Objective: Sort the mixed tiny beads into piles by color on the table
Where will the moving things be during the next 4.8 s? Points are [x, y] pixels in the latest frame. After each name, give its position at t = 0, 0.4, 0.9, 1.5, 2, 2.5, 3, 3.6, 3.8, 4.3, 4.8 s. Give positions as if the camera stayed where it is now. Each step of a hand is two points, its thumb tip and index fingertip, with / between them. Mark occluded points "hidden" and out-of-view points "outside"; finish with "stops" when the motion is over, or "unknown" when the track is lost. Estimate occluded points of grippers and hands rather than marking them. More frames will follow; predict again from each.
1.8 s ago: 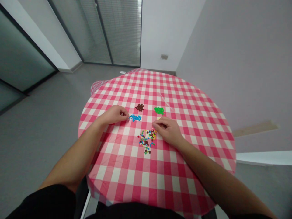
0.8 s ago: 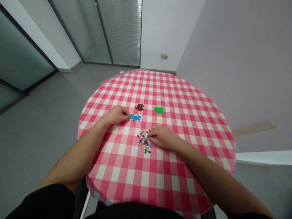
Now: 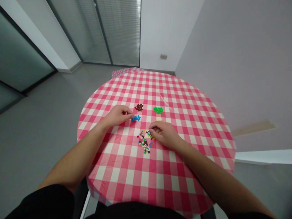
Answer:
tiny blue bead: [149, 128] [150, 125] [150, 125] [132, 114] [129, 116] hidden hidden hidden hidden hidden hidden
left hand: [134, 115]/[134, 117] [149, 126]/[150, 126] [149, 125]/[150, 126] [131, 114]/[132, 115] [127, 117]/[128, 119] [128, 117]/[128, 118] [128, 118]/[129, 119] [126, 118]/[129, 118] [126, 116]/[128, 116] [124, 111]/[126, 111] [127, 114]/[130, 114]
right hand: [152, 129]/[150, 131] [151, 127]/[154, 124] [151, 127]/[155, 125] [152, 125]/[156, 125] [153, 126]/[155, 126] [152, 128]/[153, 128] [145, 136]/[143, 137] [146, 138]/[147, 139] [145, 137]/[144, 137] [143, 139]/[144, 141] [148, 137]/[148, 141]

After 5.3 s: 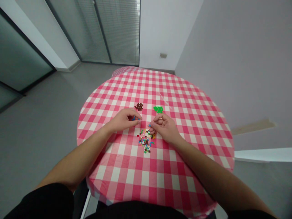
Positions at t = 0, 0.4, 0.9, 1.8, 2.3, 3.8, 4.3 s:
tiny blue bead: [149, 125] [149, 125] [147, 124] [129, 118] hidden hidden hidden
left hand: [141, 121]/[142, 121] [150, 126]/[149, 125] [147, 125]/[148, 124] [128, 119]/[128, 120] [128, 120]/[127, 120] [128, 119]/[128, 119] [129, 118]/[128, 119]
right hand: [150, 123]/[155, 121] [150, 123]/[155, 121] [150, 123]/[154, 123] [153, 121]/[157, 122] [154, 121]/[158, 121] [155, 142]/[151, 146] [158, 144]/[153, 147]

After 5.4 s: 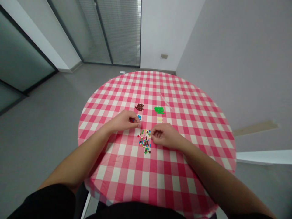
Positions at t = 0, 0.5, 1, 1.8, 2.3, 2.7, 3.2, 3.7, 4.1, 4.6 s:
tiny blue bead: [151, 135] [150, 128] [150, 128] [134, 118] [129, 118] hidden hidden hidden hidden hidden
left hand: [140, 125]/[140, 126] [148, 129]/[149, 131] [148, 128]/[149, 129] [133, 118]/[133, 119] [127, 120]/[128, 121] [128, 120]/[129, 122] [130, 120]/[128, 121] [135, 127]/[131, 127] stops
right hand: [155, 138]/[152, 139] [150, 128]/[153, 126] [149, 128]/[153, 126] [151, 125]/[154, 125] [151, 125]/[155, 125] [151, 128]/[153, 128] [148, 136]/[144, 137] [141, 145]/[141, 143] [143, 144]/[141, 142] [145, 143]/[145, 145]

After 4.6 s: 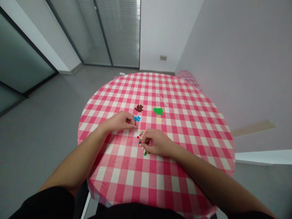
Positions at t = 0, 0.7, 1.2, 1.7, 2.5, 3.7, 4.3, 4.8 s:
tiny blue bead: [142, 143] [148, 128] [149, 127] [147, 126] [130, 120] hidden hidden hidden
left hand: [136, 127]/[132, 128] [148, 129]/[147, 130] [148, 127]/[148, 127] [144, 126]/[146, 127] [128, 122]/[129, 123] [138, 142]/[136, 142] [139, 144]/[139, 146] [140, 140]/[138, 142]
right hand: [144, 144]/[144, 145] [148, 128]/[148, 129] [148, 127]/[152, 124] [148, 128]/[151, 123] [150, 128]/[151, 124] [149, 130]/[148, 130] stops

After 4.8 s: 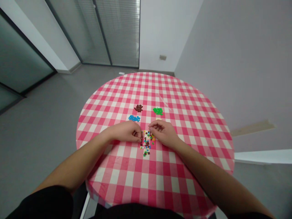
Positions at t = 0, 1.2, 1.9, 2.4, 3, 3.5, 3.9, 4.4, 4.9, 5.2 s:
tiny blue bead: [141, 139] [137, 124] [138, 124] hidden hidden hidden hidden hidden hidden hidden
left hand: [139, 140]/[137, 143] [136, 126]/[137, 128] [135, 127]/[138, 129] [134, 127]/[134, 127] [136, 127]/[138, 128] [137, 127]/[137, 128] [137, 127]/[138, 129] [135, 125]/[137, 126] [135, 124]/[136, 125] [137, 121]/[136, 123]
right hand: [149, 129]/[149, 128] [150, 128]/[149, 127] [150, 128]/[150, 127] [151, 128]/[150, 127] [151, 128]/[150, 127] [150, 132]/[148, 132] [147, 140]/[145, 142] [144, 141]/[144, 143] stops

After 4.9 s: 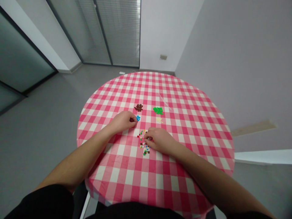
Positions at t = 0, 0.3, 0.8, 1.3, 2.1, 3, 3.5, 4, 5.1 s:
tiny blue bead: hidden [144, 140] [147, 133] [151, 122] [149, 124] [141, 121] [128, 118] hidden hidden
left hand: [135, 123]/[136, 125] [137, 120]/[137, 123] [141, 122]/[140, 125] [144, 126]/[145, 129] [147, 124]/[149, 124] [140, 121]/[140, 122] [127, 119]/[128, 120] [127, 119]/[127, 121] [137, 121]/[138, 122]
right hand: [146, 140]/[146, 142] [144, 140]/[146, 143] [148, 134]/[147, 135] [152, 123]/[150, 122] [150, 124]/[156, 122] [148, 125]/[153, 124] [149, 126]/[153, 124] [149, 125]/[154, 124] [152, 134]/[151, 137]

